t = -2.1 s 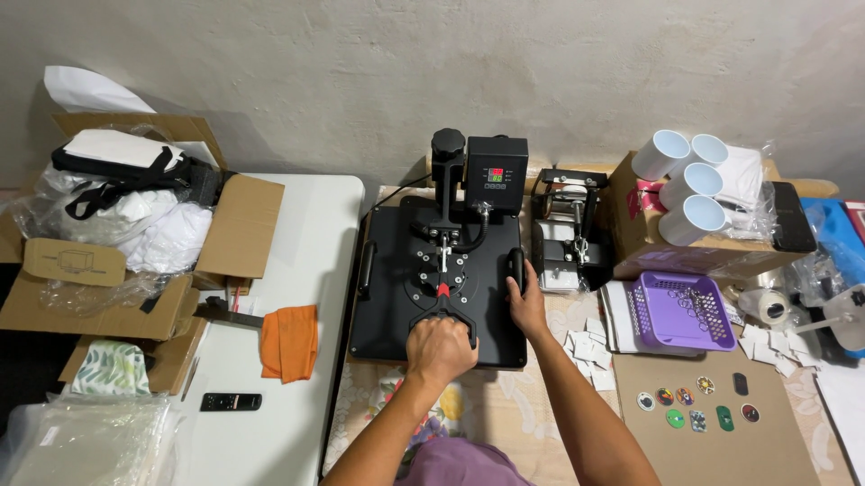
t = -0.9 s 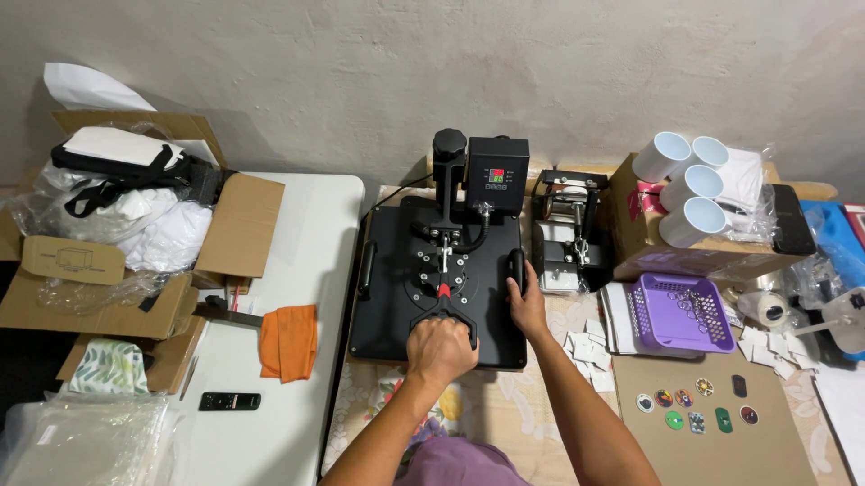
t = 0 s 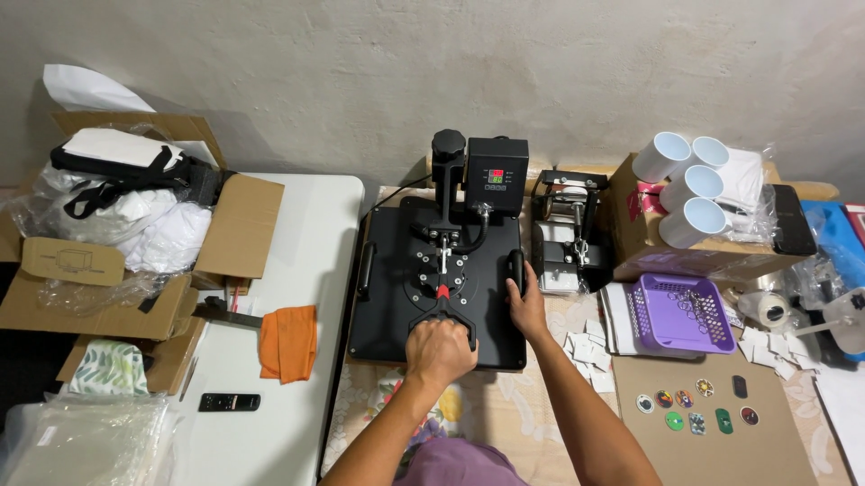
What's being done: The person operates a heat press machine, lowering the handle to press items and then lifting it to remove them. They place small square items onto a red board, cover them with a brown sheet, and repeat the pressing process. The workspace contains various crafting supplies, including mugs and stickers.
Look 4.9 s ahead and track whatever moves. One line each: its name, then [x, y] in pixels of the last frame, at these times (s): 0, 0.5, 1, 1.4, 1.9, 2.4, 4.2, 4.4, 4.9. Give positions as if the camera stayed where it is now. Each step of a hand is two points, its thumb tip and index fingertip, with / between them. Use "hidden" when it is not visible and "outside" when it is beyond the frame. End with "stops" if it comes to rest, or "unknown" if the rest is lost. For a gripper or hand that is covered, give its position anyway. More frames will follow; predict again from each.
right hand: [509, 279]/[526, 260] [484, 360]/[483, 358] [434, 482]/[449, 482] [447, 469]/[453, 477] [452, 468]/[461, 478] [438, 480]/[454, 481] [482, 456]/[509, 469] [490, 444]/[495, 468] [516, 283]/[532, 275]

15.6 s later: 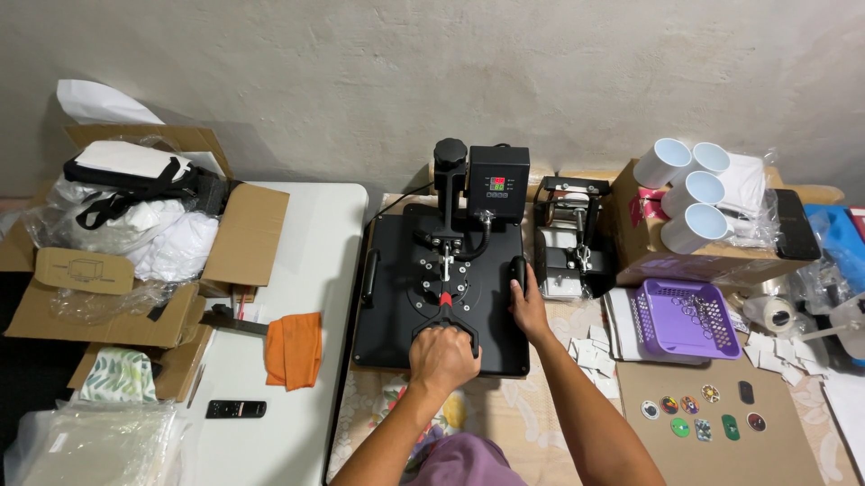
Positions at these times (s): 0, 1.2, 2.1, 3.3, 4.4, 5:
black heat press upper platen: [443, 293] [443, 293] [443, 293] [443, 288] [445, 284] [398, 269]
heat press lever with red grip: [445, 346] [445, 345] [443, 347] [442, 287] [398, 112] [398, 112]
left hand: [476, 350]/[463, 350] [477, 349]/[463, 350] [478, 352]/[462, 350] [479, 284]/[474, 268] [489, 215]/[486, 193] [450, 328]/[450, 310]
right hand: [514, 279]/[527, 263] [513, 279]/[526, 264] [512, 279]/[525, 263] [515, 278]/[528, 261] [510, 282]/[526, 268] [434, 309]/[453, 308]

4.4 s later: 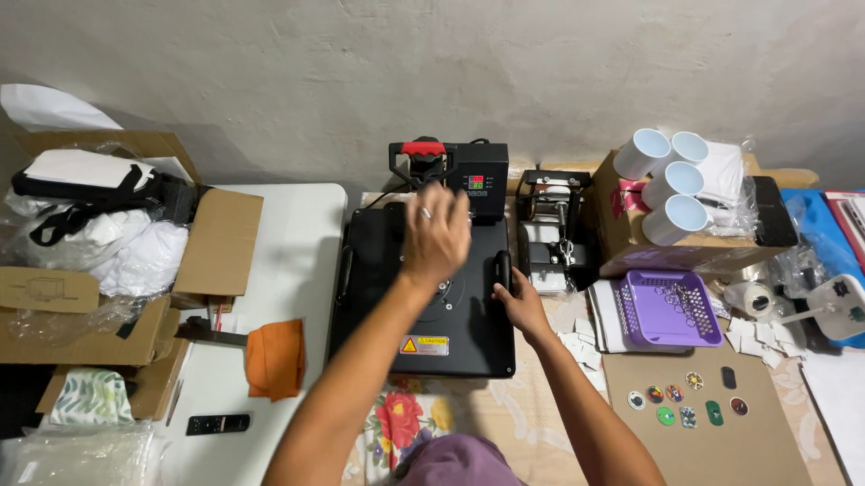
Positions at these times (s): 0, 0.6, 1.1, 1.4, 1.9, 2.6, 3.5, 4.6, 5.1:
black heat press upper platen: [426, 290] [376, 278] [341, 234] [336, 216] stops
brown protective sheet: hidden [422, 311] [422, 311] [422, 311] [425, 305] [427, 307] [427, 456] [434, 417] [434, 417]
left hand: [466, 220]/[462, 197] [433, 335]/[432, 316] [323, 295]/[324, 281] [299, 272]/[302, 254] [344, 362]/[336, 363] [314, 341]/[313, 341] outside [402, 377]/[393, 364] [427, 330]/[421, 304]
right hand: [493, 284]/[509, 269] [414, 319]/[435, 314] [454, 355]/[456, 345] [511, 359]/[523, 354] [512, 362]/[514, 365] [538, 326]/[540, 325] outside [445, 343]/[446, 317] [438, 335]/[442, 312]

